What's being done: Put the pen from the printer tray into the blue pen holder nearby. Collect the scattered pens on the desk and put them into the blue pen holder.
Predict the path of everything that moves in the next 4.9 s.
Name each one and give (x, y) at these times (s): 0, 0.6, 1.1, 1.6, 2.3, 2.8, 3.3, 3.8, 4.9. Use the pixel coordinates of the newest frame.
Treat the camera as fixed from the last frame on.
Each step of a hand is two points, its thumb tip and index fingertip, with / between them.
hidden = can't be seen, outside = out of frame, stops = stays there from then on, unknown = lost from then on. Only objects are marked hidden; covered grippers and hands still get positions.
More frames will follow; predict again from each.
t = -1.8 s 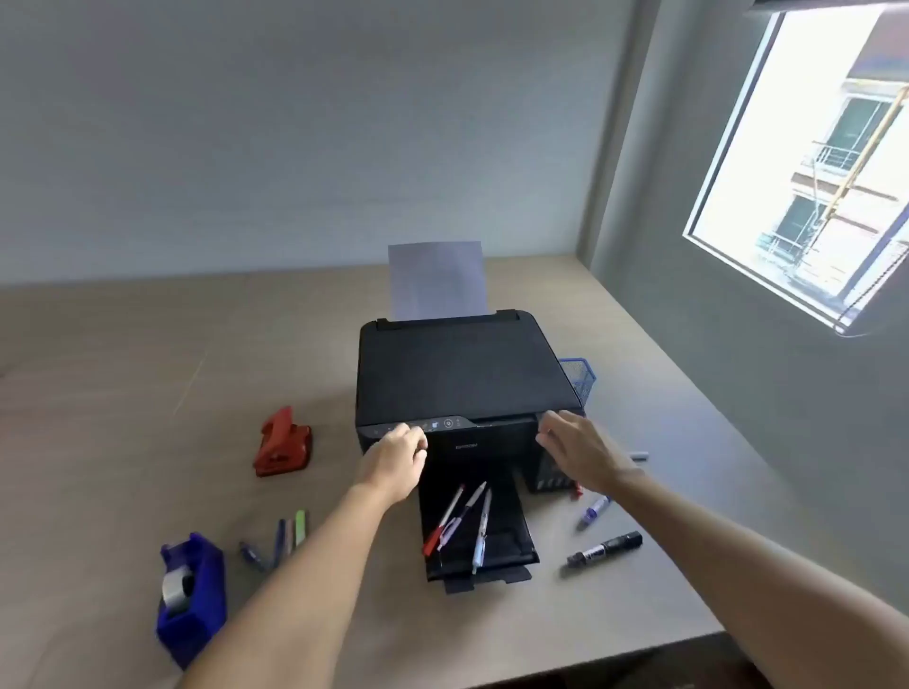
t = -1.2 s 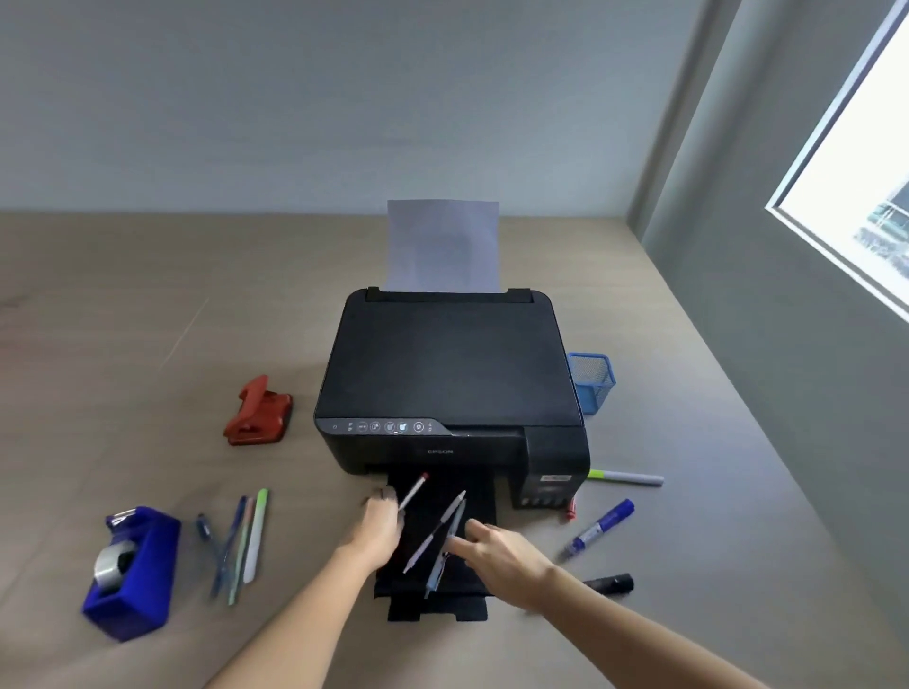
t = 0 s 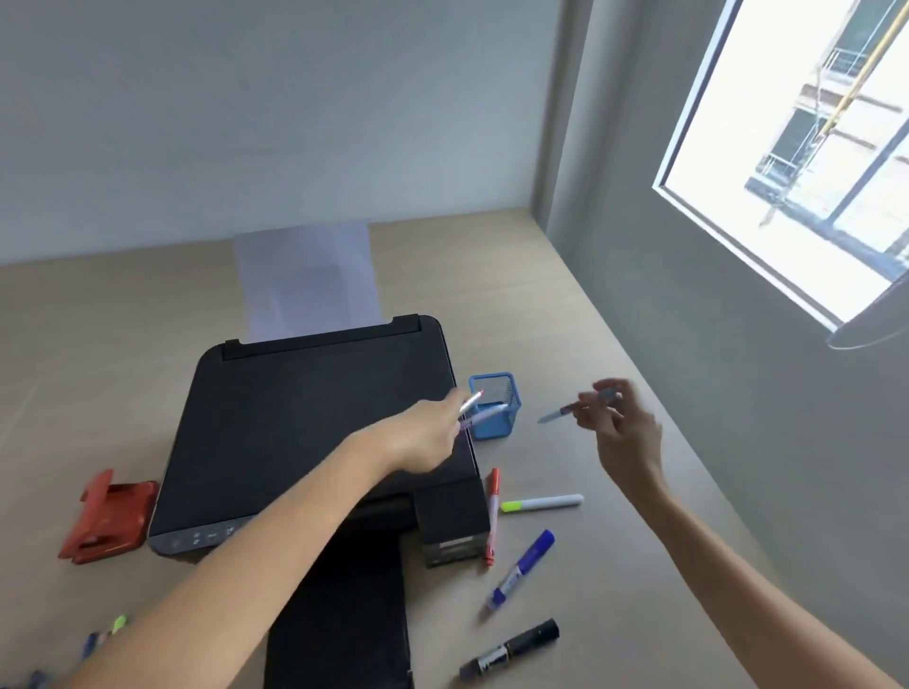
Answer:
white pen with red cap: (463, 406) (484, 396) (498, 390) (498, 390) (498, 390) hidden hidden hidden hidden
light blue and white pen: (577, 406) (521, 392) (505, 388) (505, 388) (505, 388) hidden hidden hidden hidden
blue marker: (520, 570) (520, 570) (520, 570) (519, 569) (484, 628) (495, 371) (486, 377) (496, 393) (449, 429)
black marker: (508, 649) (508, 649) (508, 649) (508, 649) (498, 639) (504, 364) (479, 369) hidden (481, 389)
white highlighter with yellow-green cap: (541, 503) (541, 503) (539, 494) (582, 480) (502, 473) (567, 398) (534, 358) (528, 368) (503, 389)
red marker: (491, 516) (491, 516) (491, 516) (491, 516) (507, 512) (548, 406) (515, 368) (513, 375) (508, 369)
left hand: (456, 422)/(472, 407) (488, 402)/(485, 393) (541, 511)/(538, 510) (509, 581)/(517, 562) (500, 644)/(487, 629) (511, 370)/(507, 365) (482, 361)/(481, 359) (485, 356)/(486, 359) (58, 580)/(90, 576)
right hand: (593, 396)/(594, 393) (527, 387)/(521, 384) (548, 497)/(541, 484) (603, 500)/(599, 503) (491, 486)/(504, 493) (548, 388)/(546, 391) (517, 358)/(517, 357) (518, 376)/(514, 375) (162, 449)/(148, 447)

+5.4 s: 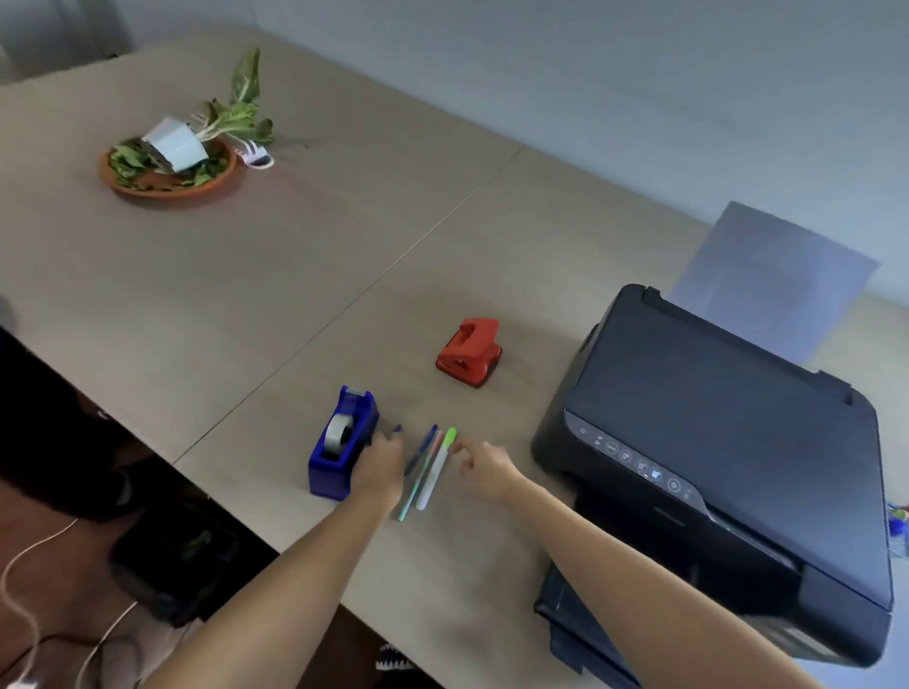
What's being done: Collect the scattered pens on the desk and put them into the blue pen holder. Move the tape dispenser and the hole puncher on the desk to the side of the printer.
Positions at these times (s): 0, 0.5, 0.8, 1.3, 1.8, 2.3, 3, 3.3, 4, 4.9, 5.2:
bunch of blue pens: (419, 452) (412, 449) (396, 435) (401, 406) (814, 384) outside (896, 512) stops
white highlighter with green cap: (436, 469) (486, 483) (465, 454) (480, 429) outside outside outside (898, 538) stops
thin teal and pink pen: (420, 477) (420, 477) (420, 477) (485, 463) outside outside hidden hidden hidden hidden hidden
blue tape dispenser: (342, 443) (342, 443) (342, 443) (342, 443) (342, 443) (342, 443) (342, 443) (342, 443) (342, 443) (345, 441) (371, 415)
red hole puncher: (470, 351) (470, 351) (470, 351) (470, 351) (470, 351) (470, 351) (470, 351) (470, 351) (470, 351) (466, 350) (487, 332)
left hand: (389, 453)/(394, 432) (395, 453)/(401, 444) (398, 438)/(393, 446) (410, 401)/(416, 412) (800, 376)/(815, 382) outside (886, 481)/(870, 477) outside/(857, 472) (692, 343)/(686, 361) (343, 448)/(331, 442) (377, 421)/(357, 430)
right hand: (469, 464)/(454, 452) (472, 496)/(484, 454) (454, 453)/(469, 442) (476, 434)/(476, 455) outside outside outside outside (791, 347)/(767, 362) (466, 349)/(471, 348) (492, 332)/(490, 324)

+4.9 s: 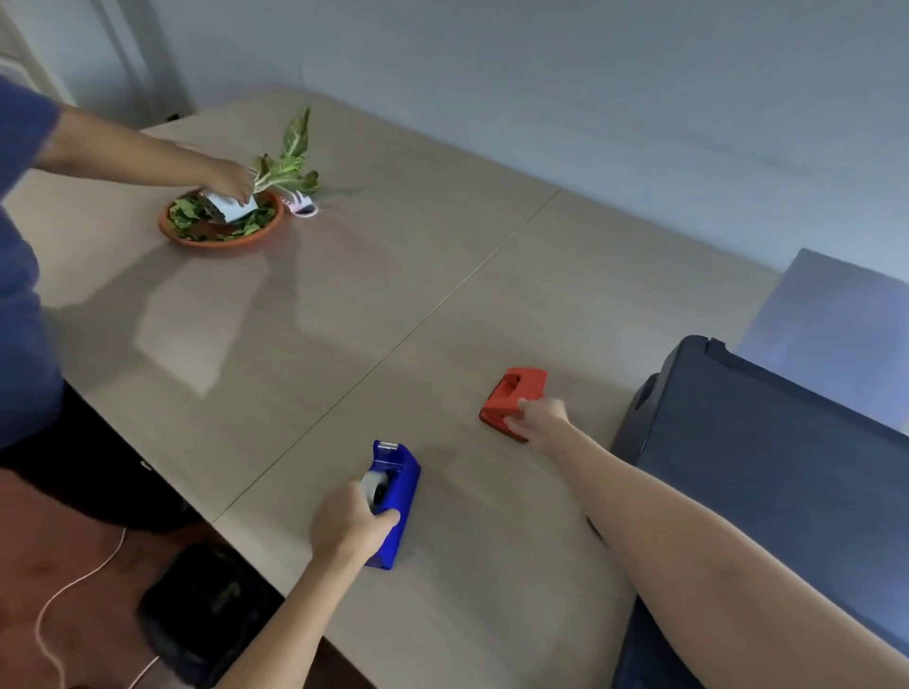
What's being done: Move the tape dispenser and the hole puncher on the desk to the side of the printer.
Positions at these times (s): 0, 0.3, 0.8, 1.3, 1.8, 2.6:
blue tape dispenser: (388, 501) (424, 481) outside outside outside outside
red hole puncher: (513, 402) (537, 386) outside outside outside outside
left hand: (388, 513)/(375, 505) (429, 490)/(405, 497) outside/(875, 584) outside outside outside
right hand: (514, 403)/(519, 401) (545, 387)/(543, 379) outside outside outside outside

